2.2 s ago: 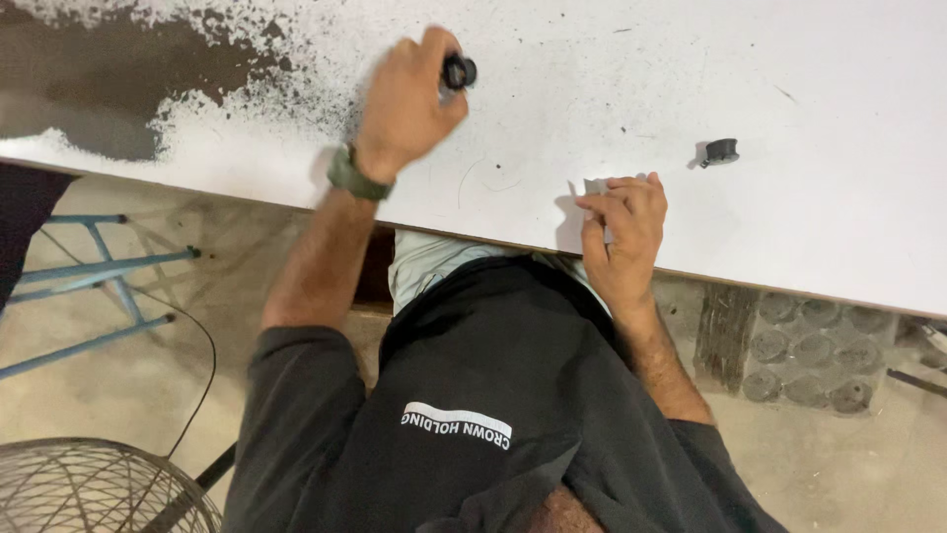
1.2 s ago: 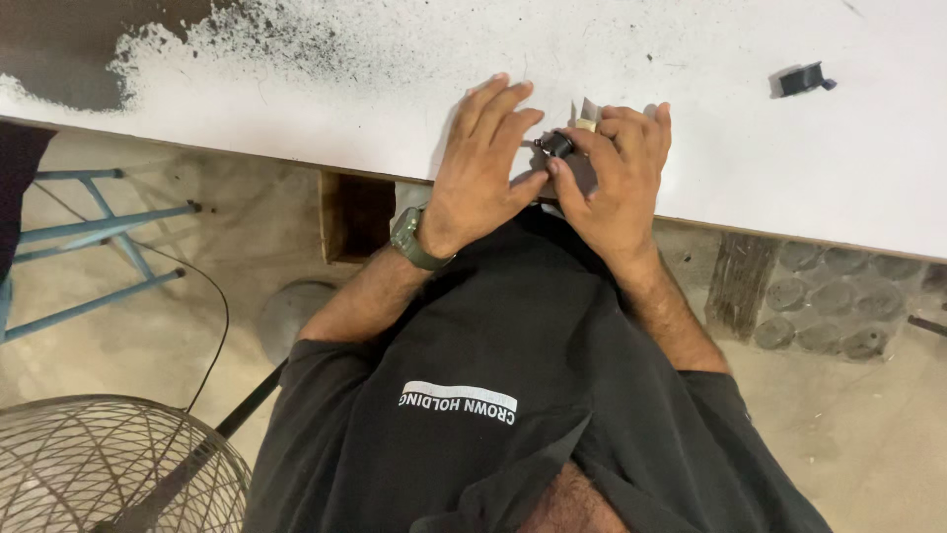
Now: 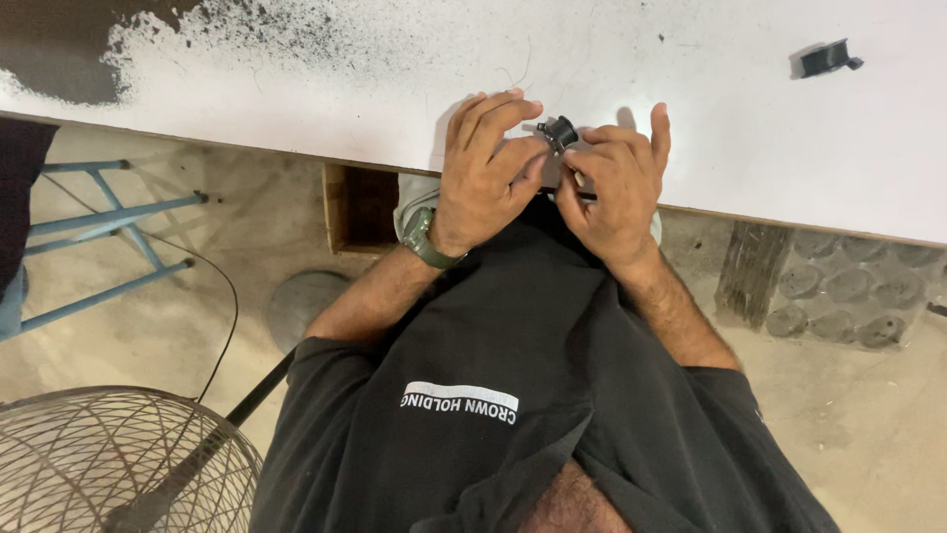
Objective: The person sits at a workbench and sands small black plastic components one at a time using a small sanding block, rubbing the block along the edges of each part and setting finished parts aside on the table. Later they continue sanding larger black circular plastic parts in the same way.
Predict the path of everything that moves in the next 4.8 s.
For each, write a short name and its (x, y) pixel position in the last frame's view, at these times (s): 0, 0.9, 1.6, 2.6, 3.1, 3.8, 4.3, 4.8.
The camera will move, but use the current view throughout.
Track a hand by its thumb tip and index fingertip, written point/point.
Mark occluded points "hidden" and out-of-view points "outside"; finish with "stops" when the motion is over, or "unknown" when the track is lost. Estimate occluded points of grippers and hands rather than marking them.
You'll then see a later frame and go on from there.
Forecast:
small blade tool with taped handle: (579, 178) (580, 184) (579, 185) (593, 113) (584, 115) (578, 186) (582, 188) (756, 119)
black round plastic part: (558, 133) (557, 131) (561, 130) (564, 136) (563, 145) (568, 144) (569, 145) (811, 11)
right hand: (566, 164)/(571, 159) (569, 165)/(572, 166) (572, 159)/(566, 160) (556, 156)/(577, 127) (560, 162)/(572, 134) (567, 176)/(576, 172) (572, 171)/(574, 170) (744, 131)/(768, 123)

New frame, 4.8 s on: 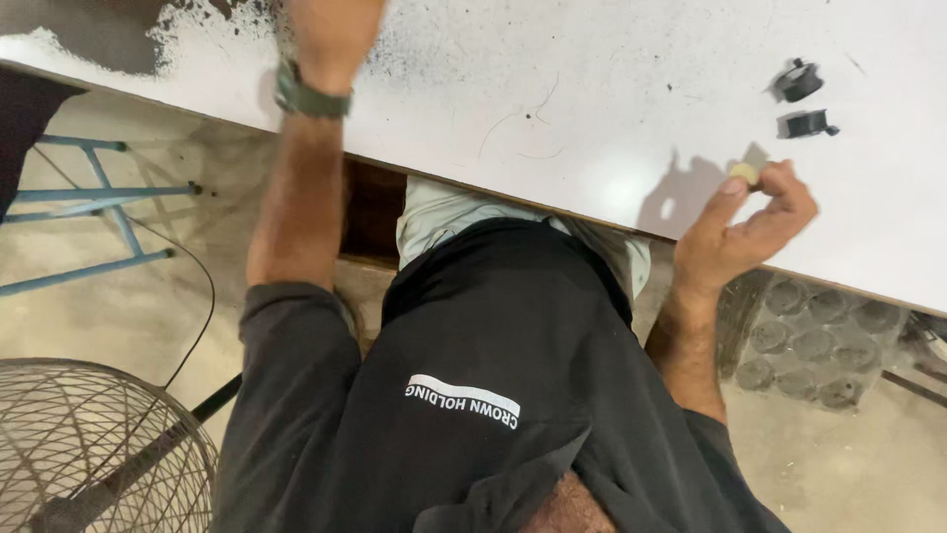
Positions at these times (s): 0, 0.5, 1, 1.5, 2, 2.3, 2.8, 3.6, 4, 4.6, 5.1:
small blade tool with taped handle: (746, 170) (667, 153) (616, 144) (625, 179) (595, 213) (591, 212) (590, 213) (590, 212) (600, 185) (613, 150) (607, 151)
black round plastic part: (799, 81) (936, 70) stops
black round plastic part: hidden outside (589, 167) (588, 167) (589, 166) (587, 167) (586, 165) (589, 166) (584, 161) (580, 165) (577, 166)
right hand: (735, 179)/(756, 175) (664, 180)/(658, 162) (579, 183)/(603, 155) (602, 195)/(612, 186) (586, 201)/(594, 195) (582, 199)/(591, 192) (583, 199)/(590, 194) (582, 194)/(585, 190) (591, 189)/(591, 182) (572, 183)/(596, 160) (572, 184)/(594, 161)

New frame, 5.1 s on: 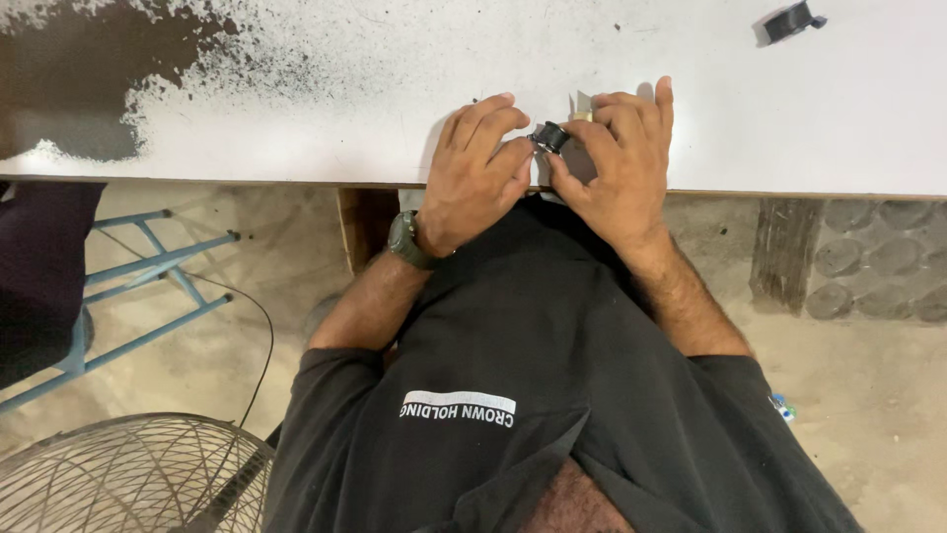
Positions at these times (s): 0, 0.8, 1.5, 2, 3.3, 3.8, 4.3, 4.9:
small blade tool with taped handle: (582, 113) (583, 112) (598, 149) (579, 183) (578, 148) (575, 146) (578, 145) (574, 119)
black round plastic part: (550, 138) (557, 141) (558, 140) (564, 141) (686, 13) stops
black round plastic part: hidden hidden hidden hidden hidden hidden (475, 90) (537, 139)
black round plastic part: hidden hidden hidden hidden hidden (478, 47) (494, 66) (494, 66)
left hand: (523, 157)/(527, 148) (544, 158)/(541, 145) (535, 151)/(523, 147) (544, 156)/(534, 150) unknown
right hand: (554, 156)/(569, 127) (555, 162)/(568, 130) (580, 170)/(586, 161) (571, 173)/(572, 168) (578, 154)/(588, 145) (577, 151)/(585, 144) (580, 152)/(591, 143) (553, 170)/(560, 131)

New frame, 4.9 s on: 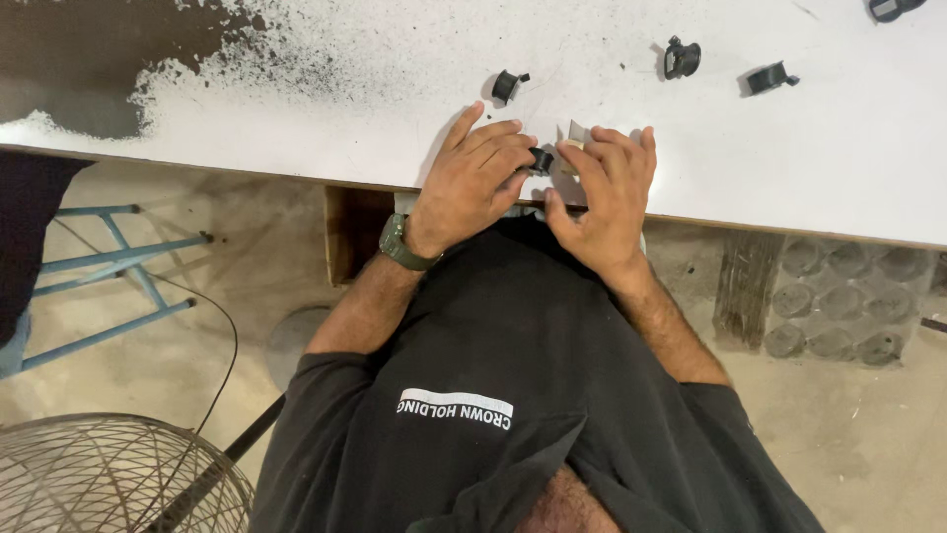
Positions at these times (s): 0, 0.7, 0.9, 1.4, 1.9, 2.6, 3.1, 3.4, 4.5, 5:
small blade tool with taped handle: (574, 144) (588, 172) (560, 203) (560, 210) (560, 212) (554, 219) (559, 214) (559, 215) (569, 145) (561, 154)
right hand: (551, 190)/(561, 154) (563, 192)/(571, 182) (555, 202)/(568, 197) (549, 198)/(555, 192) (549, 198)/(553, 194) (548, 205)/(555, 205) (550, 195)/(552, 196) (551, 193)/(550, 192) (540, 180)/(557, 158) (534, 195)/(546, 168)

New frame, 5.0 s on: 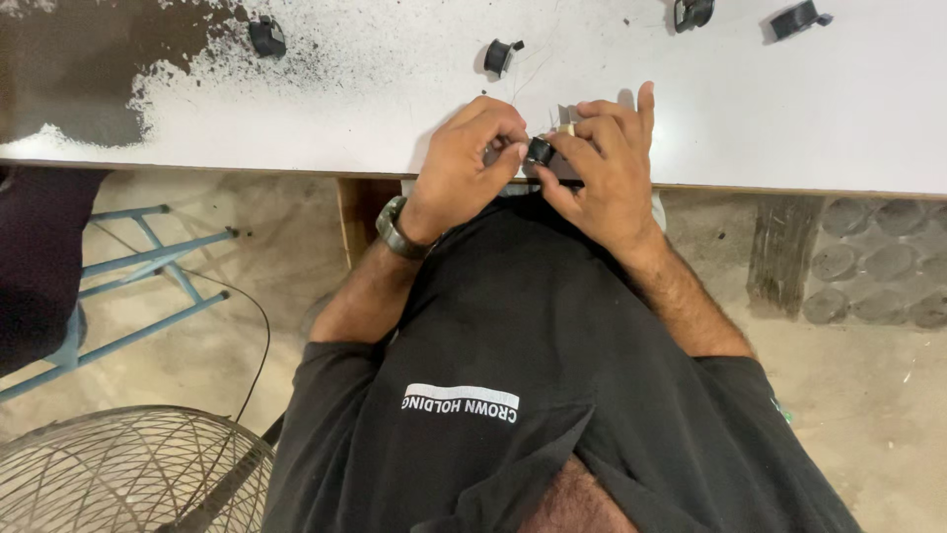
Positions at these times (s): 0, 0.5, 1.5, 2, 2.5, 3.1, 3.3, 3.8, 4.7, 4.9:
small blade tool with taped handle: (567, 126) (571, 125) (571, 186) (573, 188) (600, 168) (630, 117) (599, 110) (578, 117) (564, 170) (563, 171)
black round plastic part: (539, 151) (540, 150) (546, 149) (546, 149) (567, 129) (645, 59) stops
black round plastic part: (499, 56) (499, 56) (499, 56) (499, 56) (499, 56) (519, 97) (514, 128) (540, 138) stops
left hand: (522, 147)/(519, 138) (515, 155)/(516, 142) (535, 157)/(524, 156) (537, 160)/(526, 158) (530, 149)/(523, 143) (514, 110)/(527, 76) (510, 141)/(518, 112) (505, 177)/(501, 135) (534, 159)/(527, 142) (530, 158)/(526, 146)
right hand: (541, 171)/(551, 142) (545, 170)/(554, 140) (562, 174)/(567, 171) (566, 176)/(568, 173) (594, 156)/(598, 147) (627, 143)/(614, 131) (574, 154)/(577, 124) (544, 160)/(566, 133) (561, 173)/(572, 160) (556, 170)/(563, 158)

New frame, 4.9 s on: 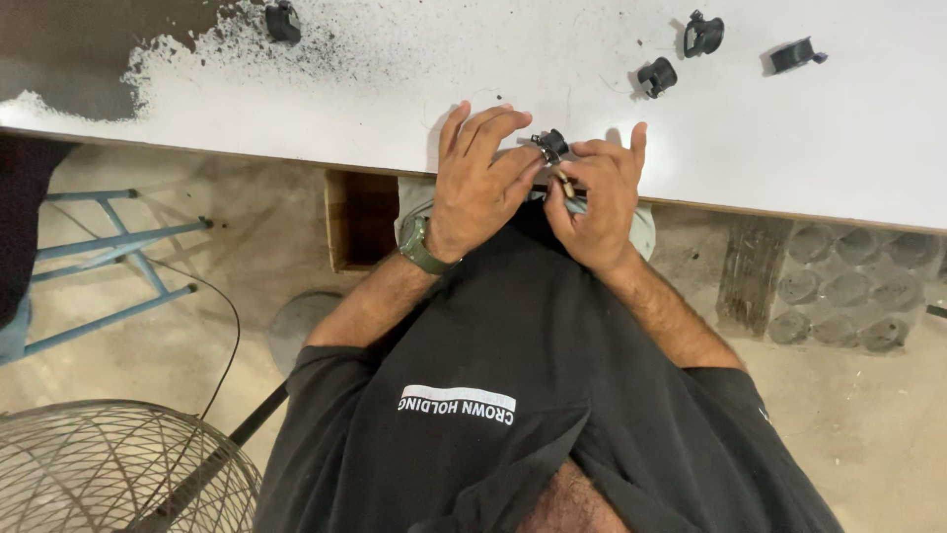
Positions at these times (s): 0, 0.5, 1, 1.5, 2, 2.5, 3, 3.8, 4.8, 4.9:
small blade tool with taped handle: (564, 181) (564, 189) (562, 191) (566, 208) (569, 202) (570, 199) (565, 189) (575, 124) (570, 131) (569, 132)
left hand: (533, 165)/(531, 153) (526, 164)/(527, 157) (534, 163)/(535, 156) (530, 161)/(528, 156) (534, 161)/(533, 157) (538, 161)/(538, 155) (532, 160)/(531, 154) (519, 154)/(521, 143) (515, 166)/(513, 161) (521, 170)/(519, 166)
right hand: (557, 179)/(566, 167) (553, 179)/(558, 170) (551, 178)/(556, 171) (556, 183)/(561, 179) (558, 178)/(562, 177) (562, 177)/(563, 177) (557, 172)/(554, 167) (540, 164)/(558, 133) (536, 168)/(554, 141) (535, 171)/(553, 143)

